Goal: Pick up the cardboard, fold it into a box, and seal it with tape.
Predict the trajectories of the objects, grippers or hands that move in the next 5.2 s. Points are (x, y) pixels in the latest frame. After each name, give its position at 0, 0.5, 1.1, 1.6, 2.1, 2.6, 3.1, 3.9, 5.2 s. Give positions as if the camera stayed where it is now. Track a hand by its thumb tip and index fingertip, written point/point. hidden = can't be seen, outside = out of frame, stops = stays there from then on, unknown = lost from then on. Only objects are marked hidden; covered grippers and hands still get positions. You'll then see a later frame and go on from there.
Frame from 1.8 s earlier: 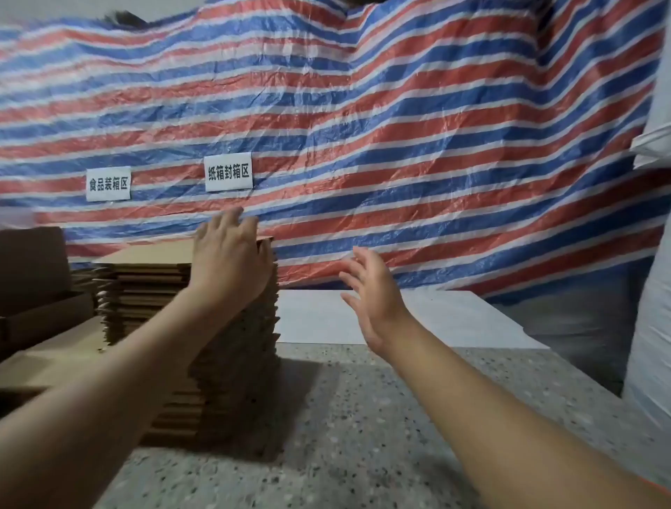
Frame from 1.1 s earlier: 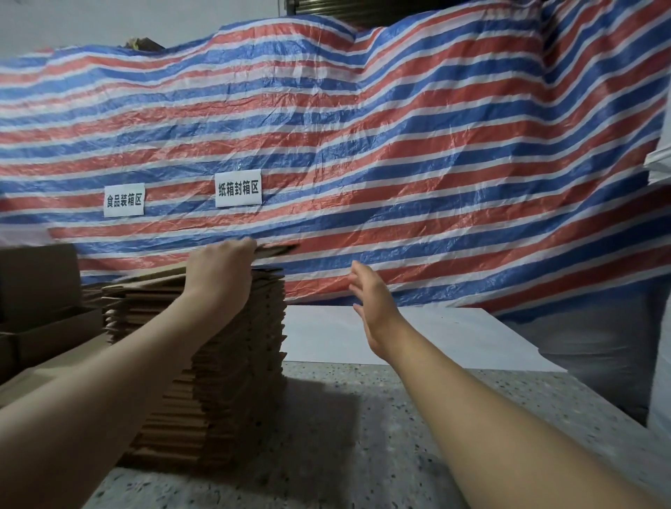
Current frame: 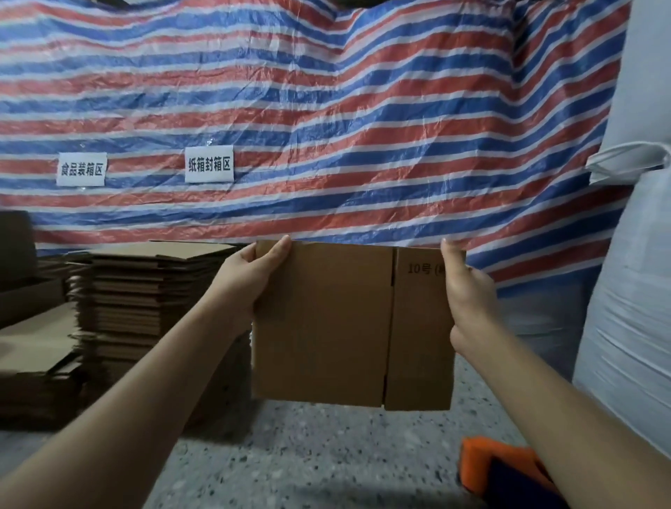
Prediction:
small brown cardboard box: (354, 325) (348, 412) (355, 415) (353, 414) (380, 394) (377, 423) (380, 425) (380, 424) (375, 427)
left hand: (295, 235)/(295, 246) (288, 329)/(289, 339) (297, 324)/(311, 343) (295, 317)/(313, 328) (312, 307)/(342, 319) (297, 338)/(336, 354) (308, 346)/(339, 364) (327, 369)/(339, 364) (335, 361)/(347, 372)
right hand: (448, 235)/(435, 265) (416, 326)/(415, 345) (427, 328)/(421, 345) (431, 321)/(416, 338) (441, 301)/(426, 328) (440, 321)/(412, 345) (459, 332)/(411, 346) (455, 356)/(419, 366) (459, 337)/(410, 342)

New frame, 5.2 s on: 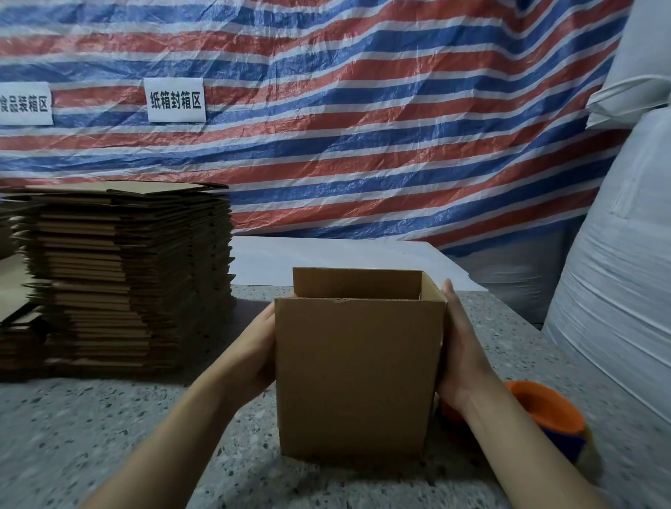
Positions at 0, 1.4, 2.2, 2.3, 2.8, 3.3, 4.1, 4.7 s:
small brown cardboard box: (358, 365) (359, 363) (360, 374) (361, 378) (362, 379) stops
orange and blue tape dispenser: (537, 418) (537, 418) (537, 418) (537, 418) (537, 418) (537, 418) (488, 256) (398, 257)
left hand: (315, 300)/(329, 313) (296, 290)/(319, 290) (321, 303)/(315, 286) (315, 296)/(309, 301) (332, 291)/(333, 287) (389, 338)/(381, 297) (393, 344)/(382, 292) (302, 229)/(342, 265)
right hand: (448, 275)/(396, 282) (408, 311)/(404, 328) (402, 313)/(398, 274) (400, 310)/(391, 300) (403, 315)/(388, 317) (454, 319)/(478, 340) (472, 231)/(477, 272) (392, 218)/(402, 254)

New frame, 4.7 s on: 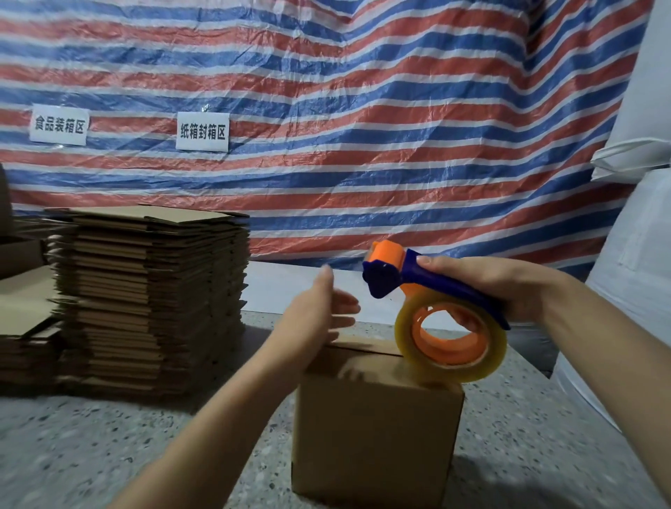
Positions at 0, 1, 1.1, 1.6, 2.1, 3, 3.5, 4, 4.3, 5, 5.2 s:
orange and blue tape dispenser: (438, 312) (462, 324) (450, 324) (422, 327) (410, 333) (417, 335) (522, 339) (560, 368) (579, 354) (566, 436) (526, 434)
left hand: (328, 267)/(363, 304) (315, 307)/(329, 312) (306, 308)/(317, 311) (286, 310)/(281, 337) (311, 356)/(299, 383) (380, 368)/(363, 328) (372, 381)/(339, 326) (465, 391)/(402, 319) (474, 407)/(433, 329) (473, 400)/(452, 342) (471, 402)/(453, 343)
right hand: (416, 264)/(421, 296) (422, 285)/(444, 312) (414, 283)/(440, 310) (381, 292)/(411, 307) (369, 306)/(406, 312) (365, 307)/(398, 310) (457, 313)/(491, 323) (482, 336)/(513, 353) (502, 323)/(527, 343) (503, 428)/(536, 413) (483, 432)/(519, 435)

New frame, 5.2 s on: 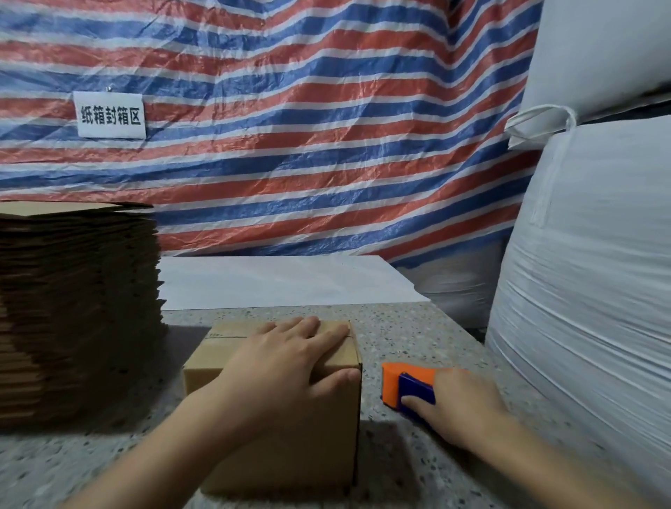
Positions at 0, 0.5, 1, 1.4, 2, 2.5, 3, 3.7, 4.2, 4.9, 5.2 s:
small brown cardboard box: (278, 411) (278, 411) (278, 411) (276, 407) (269, 388) (250, 309) (240, 285) (218, 277) stops
small brown cardboard box: (50, 208) (50, 208) (50, 208) (50, 208) (50, 208) (50, 208) (50, 208) (50, 208) (6, 218) (42, 183) (201, 158)
orange and blue tape dispenser: (425, 394) (423, 407) stops
left hand: (357, 373)/(353, 316) (360, 372)/(353, 313) (356, 371)/(338, 305) (211, 345)/(183, 310) (228, 342)/(229, 364) (212, 306)/(212, 304) (208, 277)/(211, 280) (228, 223)/(225, 218) (85, 205)/(59, 201) (47, 153)/(31, 149) (70, 10)/(75, 46)
right hand: (398, 397)/(434, 393) (382, 254)/(361, 250) (354, 354)/(321, 371) (358, 351)/(359, 327) (311, 333)/(325, 355) (290, 301)/(303, 308) (266, 279)/(268, 289) (271, 244)/(280, 263) (268, 211)/(279, 235) (250, 217)/(265, 239) (294, 99)/(308, 121)

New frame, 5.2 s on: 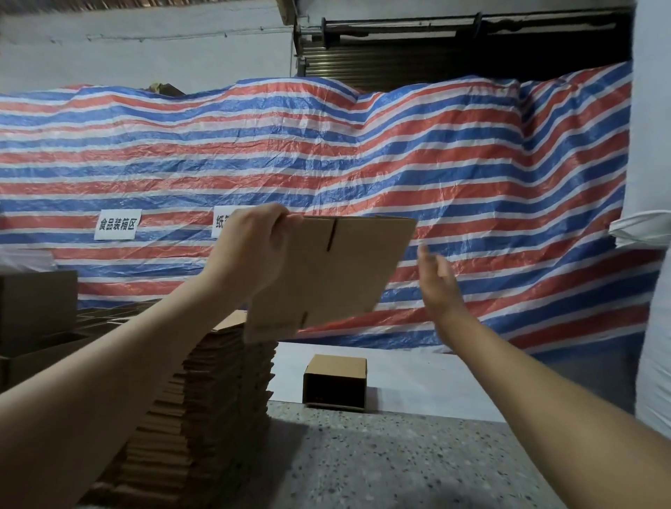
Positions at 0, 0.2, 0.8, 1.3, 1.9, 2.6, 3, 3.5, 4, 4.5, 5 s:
small brown cardboard box: (327, 275) (378, 305) (387, 474) (392, 498) (399, 503) outside outside outside outside outside outside
left hand: (294, 210)/(287, 226) (320, 231)/(313, 253) (332, 389)/(320, 394) (329, 406)/(314, 414) (333, 409)/(352, 429) (327, 404)/(366, 431) (355, 444)/(340, 407) (350, 440)/(359, 447) (352, 433)/(364, 448) (326, 422)/(366, 443) (341, 439)/(355, 449)
right hand: (419, 241)/(423, 250) (458, 227)/(455, 239) (456, 386)/(453, 406) (468, 403)/(437, 416) (462, 420)/(436, 430) (487, 424)/(435, 439) (489, 432)/(442, 440) (484, 432)/(444, 440) (479, 418)/(435, 426) (444, 453)/(437, 473) (469, 444)/(452, 419)

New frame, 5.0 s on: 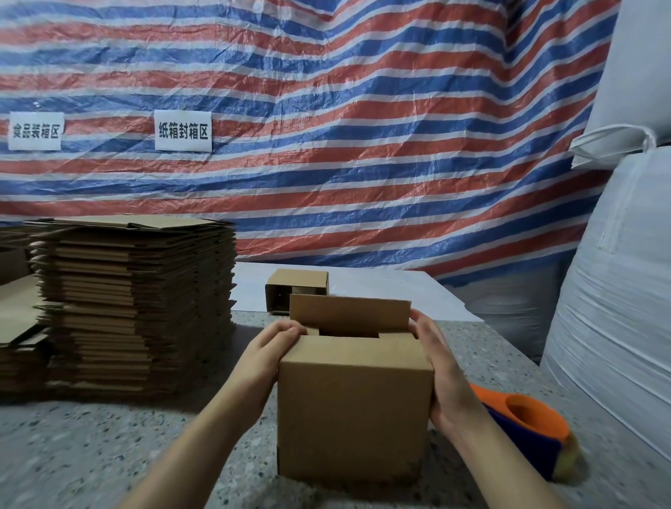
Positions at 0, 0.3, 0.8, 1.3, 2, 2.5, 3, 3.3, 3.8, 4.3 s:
orange and blue tape dispenser: (522, 428) (522, 428) (522, 428) (522, 428) (496, 418) (426, 272) (384, 291) (380, 291) (397, 294) (375, 303)
left hand: (298, 326)/(311, 333) (297, 328)/(295, 303) (294, 330)/(314, 326) (387, 358)/(381, 330) (385, 357)/(385, 328) (372, 326)/(376, 332) (309, 261)/(336, 300) (334, 274)/(342, 293) (287, 301)/(294, 295) (267, 306)/(267, 332)
right hand: (417, 319)/(404, 304) (395, 340)/(400, 304) (396, 337)/(396, 340) (400, 331)/(396, 335) (469, 417)/(504, 425) (431, 216)/(423, 256) (384, 252)/(391, 277) (378, 254)/(384, 276) (388, 257)/(400, 280) (355, 271)/(380, 287)

